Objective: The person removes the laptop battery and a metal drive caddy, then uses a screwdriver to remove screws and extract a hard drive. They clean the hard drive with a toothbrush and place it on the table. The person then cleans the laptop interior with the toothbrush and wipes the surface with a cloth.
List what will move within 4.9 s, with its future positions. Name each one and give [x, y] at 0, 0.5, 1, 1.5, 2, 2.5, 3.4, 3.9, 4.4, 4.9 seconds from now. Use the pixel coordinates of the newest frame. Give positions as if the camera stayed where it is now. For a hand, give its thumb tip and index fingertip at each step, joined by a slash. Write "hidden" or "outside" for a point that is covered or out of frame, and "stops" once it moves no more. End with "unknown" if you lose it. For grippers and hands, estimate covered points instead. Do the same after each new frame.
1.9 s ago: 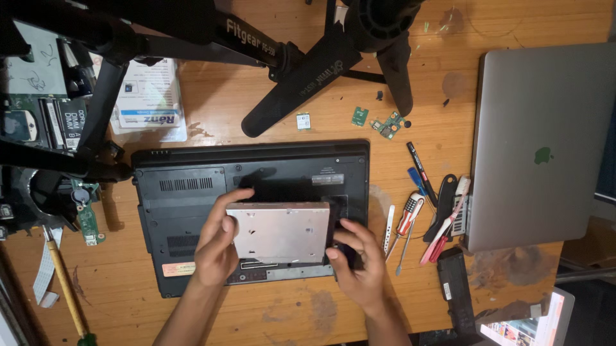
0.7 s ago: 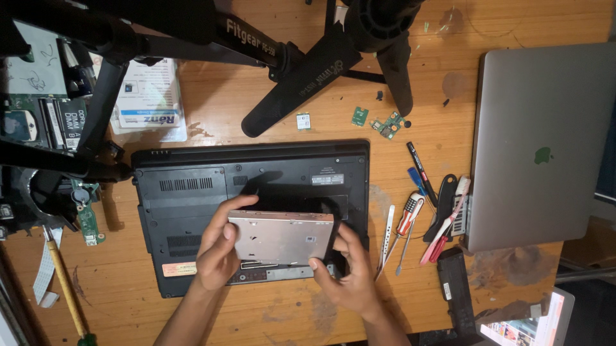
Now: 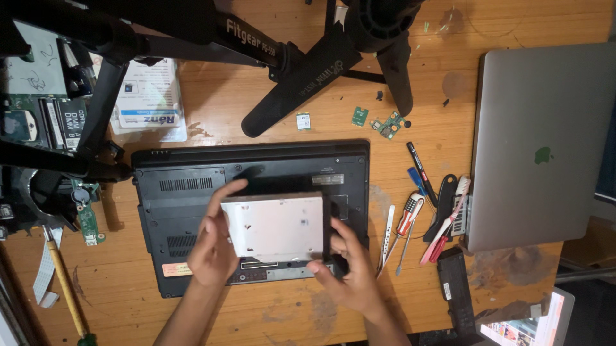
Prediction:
silver optical drive caddy: [276, 227] [279, 226] [279, 227] [279, 227] [279, 226] [279, 226] [279, 226] [280, 227] [286, 228] [287, 259]
left hand: [211, 222]/[243, 185] [203, 221]/[245, 182] [207, 229]/[248, 186] [205, 230]/[248, 187] [205, 229]/[247, 187] [203, 229]/[247, 187] [205, 227]/[248, 187] [205, 226]/[248, 187] [232, 221]/[251, 195] [243, 240]/[246, 224]
right hand: [311, 264]/[329, 218] [317, 259]/[331, 216] [318, 259]/[332, 218] [320, 260]/[333, 220] [320, 261]/[333, 219] [319, 260]/[332, 219] [319, 261]/[332, 219] [322, 259]/[334, 219] [331, 257]/[339, 222] [324, 264]/[333, 256]

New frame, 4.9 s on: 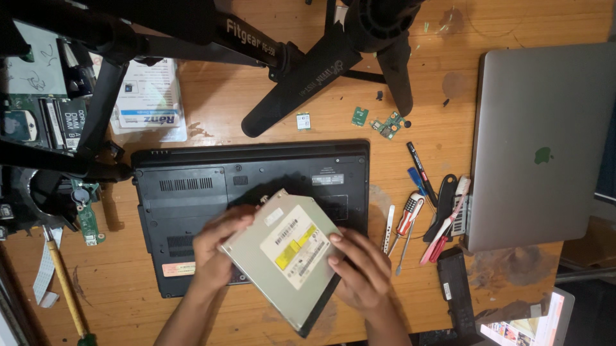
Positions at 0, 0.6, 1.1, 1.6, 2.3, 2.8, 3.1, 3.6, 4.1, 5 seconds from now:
silver optical drive caddy: [287, 259] [478, 292] [521, 308] [505, 292] stops
black laptop battery: [456, 291] [456, 291] [456, 291] [457, 291] [378, 296] [296, 264] [296, 259] [282, 250] [244, 225] [221, 220]
pink and white toothbrush: [446, 222] [446, 222] [446, 222] [446, 222] [446, 222] [443, 222] [445, 223] [430, 221] [274, 278] [237, 274]
left hand: [243, 240]/[246, 224] [233, 247]/[257, 206] [234, 247]/[259, 210] [241, 249]/[266, 214] [335, 300]/[355, 267] [264, 272]/[312, 271] [268, 270]/[313, 243] [252, 248]/[303, 244] [211, 212]/[264, 193] [173, 205]/[232, 188]
right hand: [324, 264]/[334, 256] [432, 322]/[436, 303] [513, 301]/[534, 293] [466, 309]/[483, 300] [363, 329]/[371, 304] [415, 241]/[435, 245] [428, 247]/[436, 243] [431, 249]/[438, 245] [290, 302]/[291, 293] [262, 299]/[247, 279]

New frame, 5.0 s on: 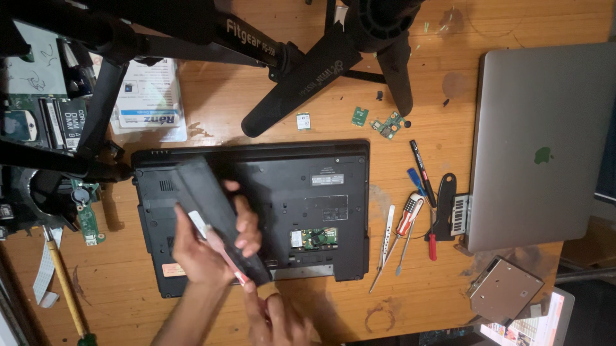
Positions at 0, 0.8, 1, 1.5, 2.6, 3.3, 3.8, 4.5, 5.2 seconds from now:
black laptop battery: [221, 219] [224, 214] [232, 217] [234, 221] [230, 220] [264, 268] [266, 264] [269, 258] [272, 250]
pink and white toothbrush: [238, 273] [240, 261] [239, 229] [265, 246] [246, 288] [325, 328] [281, 321] [387, 278] [407, 275]
left hand: [173, 203]/[232, 187] [185, 197]/[243, 184] [197, 202]/[254, 188] [194, 204]/[250, 191] [195, 202]/[249, 189] [231, 276]/[284, 271] [236, 275]/[287, 263] [238, 258]/[278, 272] [245, 235]/[297, 237]
right hand: [262, 297]/[247, 278] [255, 275]/[245, 258] [259, 273]/[252, 248] [288, 270]/[273, 252] [269, 288]/[261, 272] [335, 315]/[336, 317] [317, 311]/[317, 302] [389, 279]/[384, 266] [394, 303]/[405, 297]

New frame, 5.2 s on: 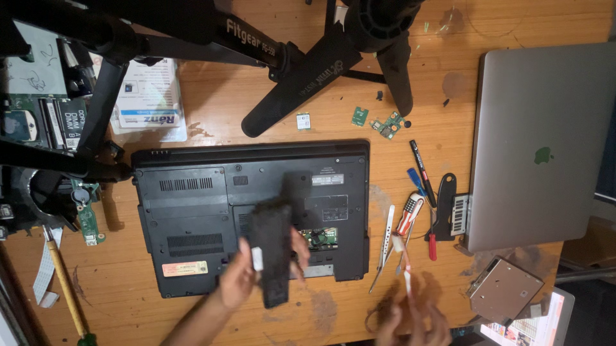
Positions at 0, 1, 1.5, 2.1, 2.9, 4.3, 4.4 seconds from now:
black laptop battery: [273, 253] [461, 290] [447, 280] stops
black laptop: [251, 217] [251, 217] [251, 217] [252, 223] [250, 235] stops
red and white screwdriver: [404, 225] [404, 225] [404, 225] [404, 225] [429, 235] [248, 309] [250, 307]
left hand: [245, 237]/[297, 238] [230, 286]/[210, 240] [177, 249]/[141, 218] [200, 269]/[170, 227] [197, 277]/[168, 239] [253, 263]/[257, 254] [257, 262]/[253, 257]
right hand: [394, 304]/[405, 298] [435, 303]/[462, 294] [432, 299]/[456, 298] [396, 294]/[401, 291] [421, 235]/[432, 232] [249, 292]/[257, 276] [247, 283]/[257, 274]

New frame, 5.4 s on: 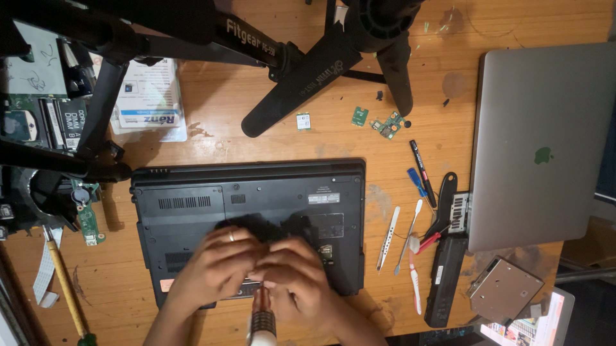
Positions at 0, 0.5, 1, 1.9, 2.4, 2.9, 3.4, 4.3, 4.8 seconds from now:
red and white screwdriver: [262, 309] [273, 308] [272, 309] [272, 313] [266, 319] [264, 319] [256, 321] [258, 319] [273, 311]
left hand: [260, 262]/[257, 263] [263, 263]/[262, 258] [264, 265]/[262, 261] [268, 266]/[264, 262] [264, 267]/[255, 261] [257, 270]/[257, 264] [259, 270]/[261, 264] [237, 284]/[231, 278] [249, 272]/[252, 261]
right hand: [260, 279]/[262, 279] [262, 280]/[260, 271] [272, 276]/[269, 271] [262, 291]/[268, 282] [264, 283]/[266, 284] [263, 285]/[264, 283] [256, 296]/[256, 291] [261, 280]/[257, 285] [266, 283]/[263, 283]

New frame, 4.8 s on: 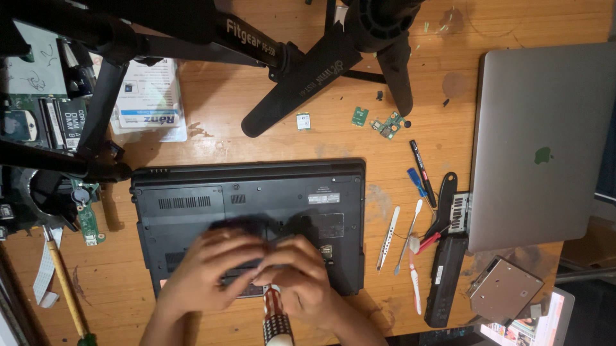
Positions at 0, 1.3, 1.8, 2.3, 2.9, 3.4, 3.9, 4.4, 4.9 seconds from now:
red and white screwdriver: [274, 311] [241, 317] [235, 308] [394, 244] [400, 232] stops
thin metal pry tool: [408, 237] [408, 237] [408, 237] [408, 237] [408, 237] [413, 234] [409, 272] [313, 288] [287, 310]
left hand: [251, 272]/[253, 261] [264, 252]/[255, 255] [258, 260]/[246, 255] [268, 263]/[251, 252] [269, 259]/[254, 251] [268, 258]/[253, 249] [252, 232]/[244, 228] stops
right hand: [267, 284]/[265, 283] [251, 306]/[253, 288] [248, 281]/[255, 272] [390, 277]/[395, 269] [401, 257]/[404, 254] [411, 242]/[415, 241] [394, 285]/[393, 270] [282, 276]/[295, 274] [269, 290]/[289, 297]

